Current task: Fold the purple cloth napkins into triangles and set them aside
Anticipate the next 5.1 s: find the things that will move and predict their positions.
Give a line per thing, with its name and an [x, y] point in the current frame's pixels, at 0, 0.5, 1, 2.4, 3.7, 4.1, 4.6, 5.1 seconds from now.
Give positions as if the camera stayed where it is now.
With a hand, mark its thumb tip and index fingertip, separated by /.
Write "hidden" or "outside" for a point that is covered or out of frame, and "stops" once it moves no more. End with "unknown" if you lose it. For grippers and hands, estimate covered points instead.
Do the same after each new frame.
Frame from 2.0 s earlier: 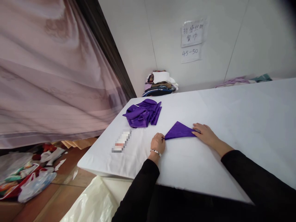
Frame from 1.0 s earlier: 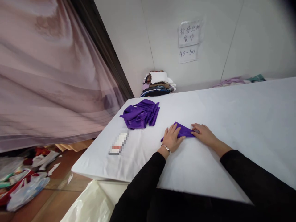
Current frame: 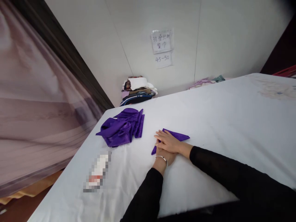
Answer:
left hand: [178, 149]/[177, 139] [176, 145]/[171, 135] [172, 141]/[170, 134] [176, 148]/[172, 135] [168, 142]/[159, 133] [174, 140]/[168, 131] [172, 141]/[171, 131] [168, 146]/[161, 135]
right hand: [155, 146]/[152, 137] [179, 134]/[176, 127] [185, 136]/[185, 137] [161, 165]/[155, 144] [178, 147]/[173, 134] [176, 145]/[173, 132] [161, 141]/[157, 131] [164, 143]/[161, 130]

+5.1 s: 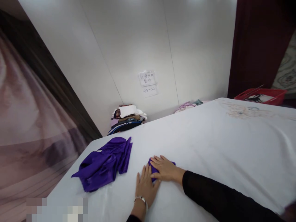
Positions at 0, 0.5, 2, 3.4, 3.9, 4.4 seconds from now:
left hand: [157, 180]/[150, 166] [146, 200]/[137, 186] [161, 172]/[153, 162] unknown
right hand: [151, 177]/[149, 161] [162, 173]/[160, 159] [164, 174]/[162, 160] [157, 176]/[153, 158] stops

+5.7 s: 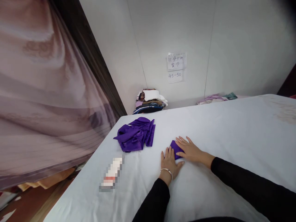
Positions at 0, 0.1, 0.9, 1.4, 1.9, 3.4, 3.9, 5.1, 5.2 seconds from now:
triangular purple cloth napkin: [176, 150] [177, 152] [176, 151] [178, 149] [175, 150] [179, 148] [182, 154] stops
right hand: [176, 154]/[174, 142] [172, 156]/[169, 144] [184, 154]/[180, 142] unknown

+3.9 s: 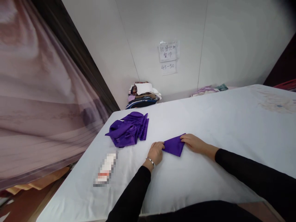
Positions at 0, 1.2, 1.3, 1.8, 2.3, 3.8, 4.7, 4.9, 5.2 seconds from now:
triangular purple cloth napkin: [175, 146] [175, 145] [175, 146] [174, 145] [176, 142] [171, 138] [169, 138] stops
left hand: [160, 150]/[166, 148] [173, 149]/[169, 140] [172, 150]/[167, 140] [161, 153]/[162, 141] [166, 146]/[169, 141] [169, 146]/[169, 138] [174, 148]/[173, 138] [171, 150]/[167, 139] [160, 152]/[155, 143]
right hand: [186, 142]/[179, 143] [179, 145]/[178, 135] [181, 145]/[179, 134] unknown

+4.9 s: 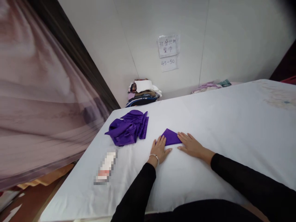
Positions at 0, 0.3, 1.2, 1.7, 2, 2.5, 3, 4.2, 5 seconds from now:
left hand: [171, 149]/[166, 138] [160, 151]/[155, 142] [168, 145]/[168, 136] [167, 146]/[162, 137] unknown

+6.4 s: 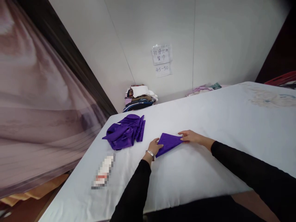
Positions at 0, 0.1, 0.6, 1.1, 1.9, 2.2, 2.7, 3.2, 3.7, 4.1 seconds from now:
triangular purple cloth napkin: [167, 142] [166, 136] [174, 145] [174, 144] [175, 147] [174, 145] [174, 145] [169, 137] [167, 139] [166, 139]
left hand: [163, 145]/[160, 137] [161, 140]/[159, 132] [165, 154]/[171, 149] [169, 149]/[168, 138] [171, 148]/[167, 139] [165, 155]/[164, 141] [160, 150]/[165, 143] [160, 142]/[161, 147] [158, 143]/[156, 140] [169, 144]/[165, 135]
right hand: [181, 139]/[177, 134] [180, 135]/[176, 131] [186, 137]/[180, 136] [163, 148]/[161, 137] [177, 139]/[176, 131] [186, 135]/[182, 128] [184, 140]/[177, 136] [182, 139]/[177, 138] [181, 136]/[184, 139] [165, 147]/[162, 136]

